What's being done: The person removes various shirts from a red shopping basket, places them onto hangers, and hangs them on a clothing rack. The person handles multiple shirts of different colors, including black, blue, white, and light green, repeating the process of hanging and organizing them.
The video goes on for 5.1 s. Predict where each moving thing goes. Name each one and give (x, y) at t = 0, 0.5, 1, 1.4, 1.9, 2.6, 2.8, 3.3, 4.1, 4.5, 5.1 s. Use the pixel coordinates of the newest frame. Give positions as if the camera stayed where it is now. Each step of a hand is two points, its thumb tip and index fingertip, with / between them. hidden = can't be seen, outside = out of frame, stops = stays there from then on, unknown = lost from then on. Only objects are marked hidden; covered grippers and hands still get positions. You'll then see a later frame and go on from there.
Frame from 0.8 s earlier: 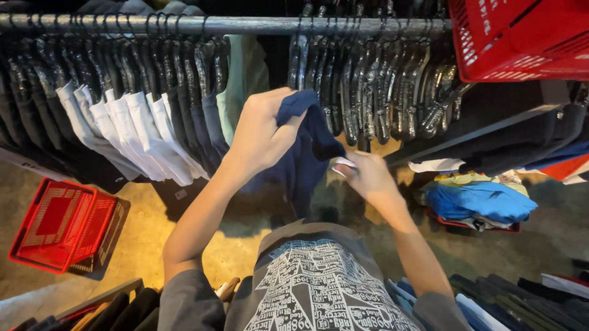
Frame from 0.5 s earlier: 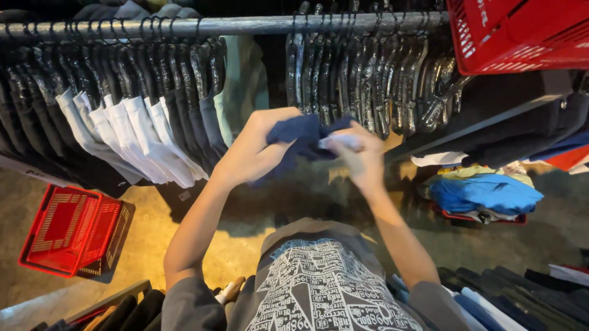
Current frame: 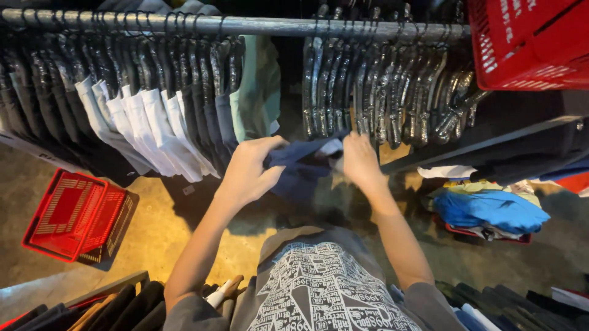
navy blue shirt: (302, 167) (298, 173) (282, 171) (279, 176) (279, 169) (300, 163) (302, 166) (301, 174) (283, 171) (310, 176) (334, 186)
black plastic hanger: hidden hidden (324, 68) (320, 78) (385, 130) (365, 163) (367, 169) (336, 153) (263, 150) (317, 143) (326, 144)
left hand: (282, 168)/(288, 149) (276, 156)/(277, 149) (262, 149)/(270, 144) (273, 148)/(269, 145) (260, 132)/(263, 133) (298, 179)/(323, 151) (310, 172)/(327, 150) (312, 173)/(313, 139) (246, 174)/(241, 135) (295, 162)/(289, 126) (276, 151)/(283, 128)
right hand: (339, 157)/(347, 146) (329, 147)/(346, 142) (333, 86)/(340, 71) (324, 84)/(342, 79) (424, 142)/(436, 144) (363, 173)/(384, 158) (358, 175)/(374, 161) (341, 206)/(349, 200) (367, 143)/(376, 150) (346, 167)/(348, 144) (357, 185)/(368, 175)

